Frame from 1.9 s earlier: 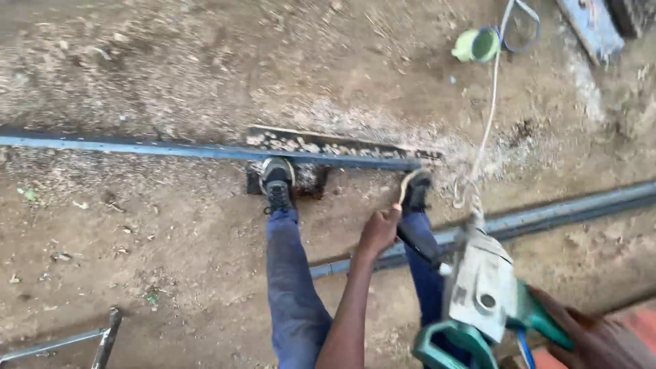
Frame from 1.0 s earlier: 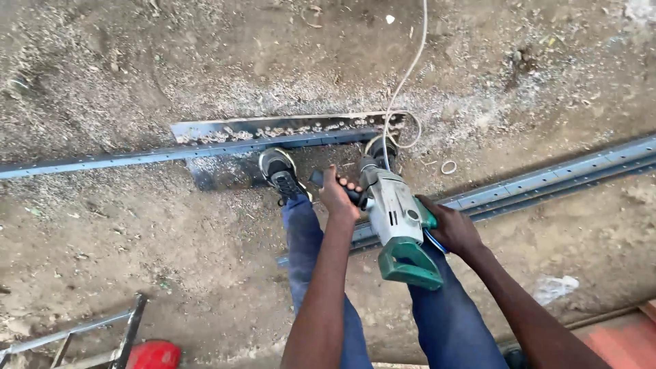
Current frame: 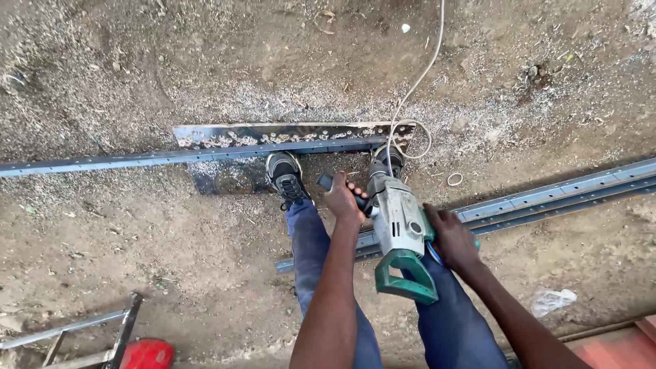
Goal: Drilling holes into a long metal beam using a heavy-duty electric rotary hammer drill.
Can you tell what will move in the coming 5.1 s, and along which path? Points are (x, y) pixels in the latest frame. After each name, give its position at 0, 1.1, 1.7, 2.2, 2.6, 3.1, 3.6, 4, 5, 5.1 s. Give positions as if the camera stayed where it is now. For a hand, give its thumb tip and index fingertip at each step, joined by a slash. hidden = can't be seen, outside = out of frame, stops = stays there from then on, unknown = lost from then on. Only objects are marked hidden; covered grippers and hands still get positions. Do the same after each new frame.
left hand: (344, 174)/(346, 184) (334, 185)/(337, 190) (340, 195)/(339, 200) (343, 196)/(339, 198) (343, 202)/(338, 202) (345, 202)/(339, 201) (349, 204)/(342, 199) (345, 209)/(339, 202) stops
right hand: (436, 241)/(424, 205) (426, 230)/(417, 199) (429, 233)/(420, 201) (435, 231)/(424, 201) (435, 230)/(422, 201) (436, 226)/(423, 199) (438, 226)/(429, 198) (438, 224)/(427, 197) (441, 230)/(427, 198) (439, 231)/(425, 197)

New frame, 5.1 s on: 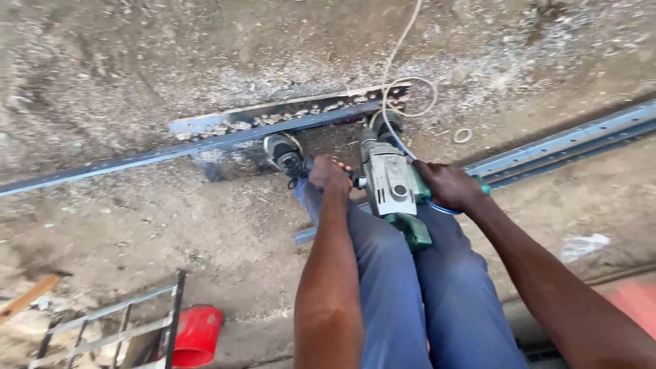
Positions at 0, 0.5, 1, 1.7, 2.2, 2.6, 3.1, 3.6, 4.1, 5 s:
green and silver electric drill: (391, 182) (387, 183) (392, 181) (388, 183) (385, 182) (389, 183) (378, 179) (374, 182) (381, 181) (397, 227)
left hand: (344, 184)/(338, 171) (334, 191)/(333, 178) (341, 174)/(341, 175) (330, 167)/(339, 167) (329, 173)/(334, 174) (328, 152)/(340, 156) (317, 157)/(318, 162) (315, 154)/(317, 158) (329, 153)/(329, 156) (341, 180)/(341, 193)
right hand: (432, 196)/(416, 164) (429, 193)/(414, 164) (432, 195)/(420, 169) (430, 197)/(419, 165) (431, 193)/(418, 165) (433, 193)/(421, 169) (435, 190)/(419, 163) (430, 193)/(416, 169) (429, 195)/(419, 173) (435, 241)/(424, 207)

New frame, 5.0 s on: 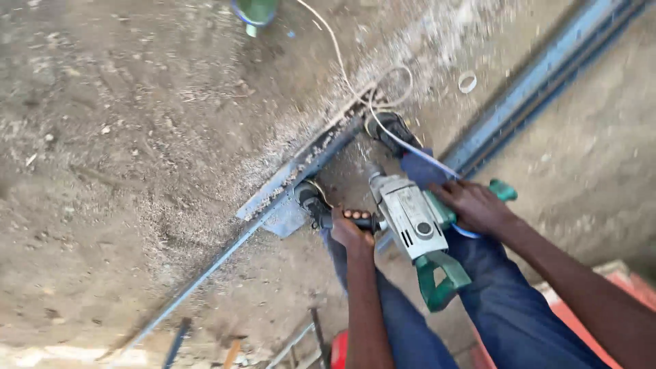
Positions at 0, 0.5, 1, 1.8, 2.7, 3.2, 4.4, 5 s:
green and silver electric drill: (412, 219) (399, 212) (387, 202) (384, 200) (377, 204) (373, 203) (377, 200) (378, 201)
left hand: (344, 204)/(346, 216) (331, 205)/(336, 212) (322, 198)/(327, 203) (336, 199)/(343, 200) (324, 203)/(329, 205) (318, 204)/(323, 210) (324, 203)/(329, 208) (327, 202)/(332, 207)
right hand: (460, 213)/(432, 188) (436, 208)/(414, 184) (427, 191)/(397, 170) (413, 186)/(386, 170) (412, 193)/(385, 172) (406, 194)/(382, 172) stops

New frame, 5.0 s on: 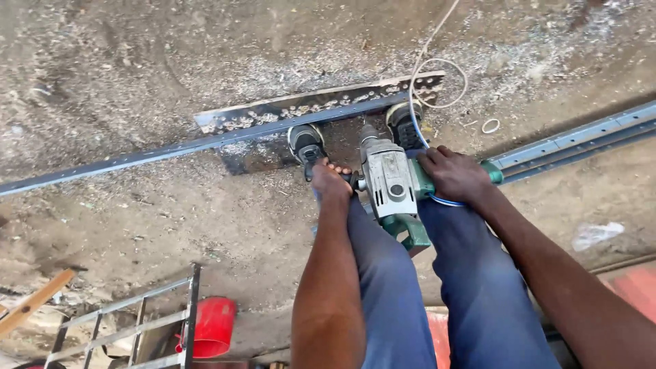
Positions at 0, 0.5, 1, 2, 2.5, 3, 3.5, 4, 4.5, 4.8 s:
green and silver electric drill: (390, 181) (383, 180) (393, 174) (394, 178) (394, 176) (409, 176) (394, 170) stops
left hand: (324, 156)/(323, 164) (324, 154)/(324, 162) (343, 185)/(342, 177) (325, 159)/(330, 160) (325, 158)/(327, 158) (330, 181)/(330, 169) (349, 186)/(351, 171) (332, 153)/(328, 163) (348, 180)/(343, 168) (351, 177)/(344, 171)
right hand: (435, 185)/(422, 154) (433, 182)/(420, 157) (440, 178)/(428, 153) (435, 176)/(426, 154) (436, 175)/(429, 151) (451, 176)/(441, 154) (437, 171)/(431, 151) stops

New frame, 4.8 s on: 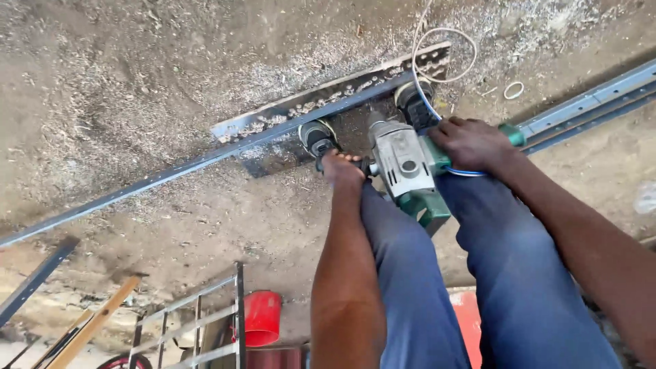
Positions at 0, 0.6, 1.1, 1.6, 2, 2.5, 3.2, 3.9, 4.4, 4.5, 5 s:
green and silver electric drill: (402, 160) (400, 162) (398, 165) (397, 160) (399, 175) (396, 178) (395, 170) (403, 177) (397, 172) stops
left hand: (358, 174)/(352, 168) (350, 160)/(343, 155) (331, 166)/(332, 165) (348, 173)/(341, 169) (331, 156)/(336, 163) (337, 151)/(340, 161) (347, 182)/(340, 176) (333, 159)/(336, 165) (339, 150)/(340, 152) (337, 153)/(339, 154) (344, 185)/(345, 176)
right hand: (443, 159)/(434, 138) (444, 161)/(431, 138) (445, 158)/(434, 137) (442, 160)/(428, 139) (445, 171)/(426, 147) (446, 181)/(427, 157) (442, 178)/(424, 149) (450, 177)/(430, 149) (448, 170)/(428, 145) (450, 176)/(430, 146) (447, 169)/(426, 138)

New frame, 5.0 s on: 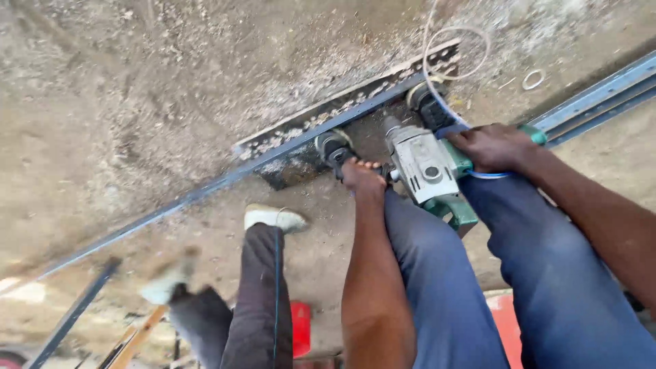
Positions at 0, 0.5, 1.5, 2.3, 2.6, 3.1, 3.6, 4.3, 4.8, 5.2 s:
green and silver electric drill: (424, 166) (422, 170) (449, 183) (430, 178) (445, 208) (505, 356) (505, 365) outside outside (473, 368)
left hand: (370, 187)/(370, 178) (364, 164)/(372, 165) (376, 184)/(376, 186) (361, 176)/(364, 178) (361, 220)/(367, 217) outside outside outside outside outside
right hand: (476, 163)/(451, 133) (483, 171)/(461, 141) (503, 175)/(465, 151) (484, 170)/(446, 145) (495, 195)/(464, 171) (572, 329)/(514, 317) (566, 321)/(521, 298) (550, 355)/(526, 337) (529, 350)/(494, 332) (529, 328)/(495, 315)

